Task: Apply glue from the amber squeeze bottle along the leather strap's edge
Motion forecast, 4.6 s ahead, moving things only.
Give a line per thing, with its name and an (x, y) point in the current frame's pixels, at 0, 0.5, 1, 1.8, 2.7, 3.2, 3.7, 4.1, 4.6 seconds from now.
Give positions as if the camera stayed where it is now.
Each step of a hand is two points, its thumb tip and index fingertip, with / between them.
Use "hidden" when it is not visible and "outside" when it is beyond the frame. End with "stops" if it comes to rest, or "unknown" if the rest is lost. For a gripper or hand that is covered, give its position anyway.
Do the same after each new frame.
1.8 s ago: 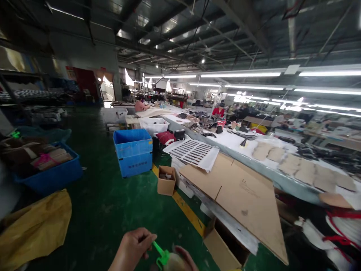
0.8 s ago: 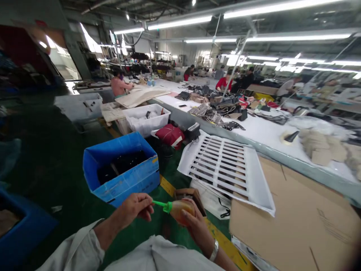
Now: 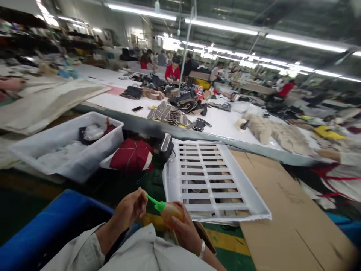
amber squeeze bottle with green nozzle: (170, 213) (192, 182) (190, 146) (181, 131) (179, 135) (177, 132) (176, 131) (174, 131) (172, 130)
left hand: (144, 190)/(145, 199) (184, 161)/(178, 169) (170, 131)/(167, 137) (164, 134)/(161, 138) unknown
right hand: (172, 219)/(174, 205) (197, 176)/(186, 182) (196, 142)/(192, 143) (186, 128)/(180, 130) (181, 133)/(182, 136) (176, 132)/(181, 132) (175, 132)/(179, 129) (172, 134)/(176, 128) (172, 133)/(175, 129)

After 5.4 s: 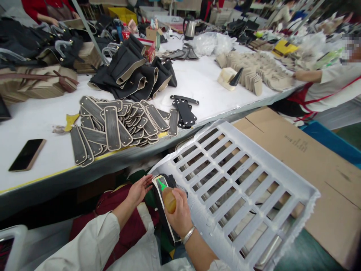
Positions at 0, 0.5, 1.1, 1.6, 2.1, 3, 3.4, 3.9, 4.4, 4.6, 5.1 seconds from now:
amber squeeze bottle with green nozzle: (169, 199) (169, 195) (173, 184) (180, 185) (180, 187) (181, 183) (178, 188) (170, 188) stops
left hand: (146, 176)/(151, 175) (144, 177)/(151, 176) (145, 179)/(151, 177) (144, 181)/(150, 177) (141, 182)/(150, 178) (141, 182)/(150, 178) (140, 182)/(149, 179) (141, 181)/(148, 176) (145, 172)/(159, 173) (144, 172)/(159, 174) (142, 173)/(159, 176)
right hand: (169, 205)/(171, 190) (170, 201)/(170, 186) (175, 192)/(169, 179) (178, 190)/(181, 176) (178, 190)/(183, 181) (179, 182)/(184, 179) (179, 184)/(182, 181) (179, 193)/(167, 189) (177, 194)/(168, 196) (175, 193)/(169, 195) (176, 197)/(172, 200)

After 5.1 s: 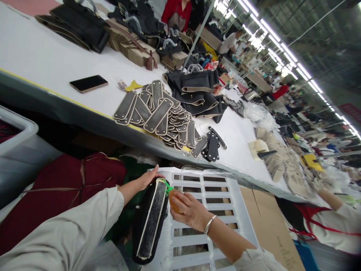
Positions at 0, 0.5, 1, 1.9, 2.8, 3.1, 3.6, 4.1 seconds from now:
amber squeeze bottle with green nozzle: (175, 201) (176, 204) (173, 209) (171, 210) (172, 208) (170, 207) (176, 207) (183, 210)
left hand: (159, 165)/(165, 179) (160, 166)/(165, 178) (162, 167)/(166, 181) (157, 167)/(165, 179) (150, 166)/(164, 175) (150, 168)/(163, 176) (148, 168)/(162, 176) (146, 169)/(160, 177)
right hand: (176, 211)/(171, 210) (175, 213)/(170, 212) (171, 216)/(166, 213) (170, 214)/(178, 208) (169, 210)/(177, 208) (167, 210)/(176, 206) (172, 210)/(181, 204) (182, 214)/(189, 206)

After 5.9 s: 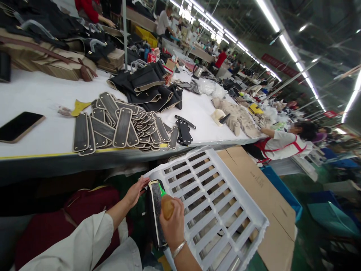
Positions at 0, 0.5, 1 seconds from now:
left hand: (142, 175)/(149, 178) (151, 169)/(158, 175) (130, 170)/(143, 174)
right hand: (165, 211)/(170, 200) (173, 199)/(169, 201) unknown

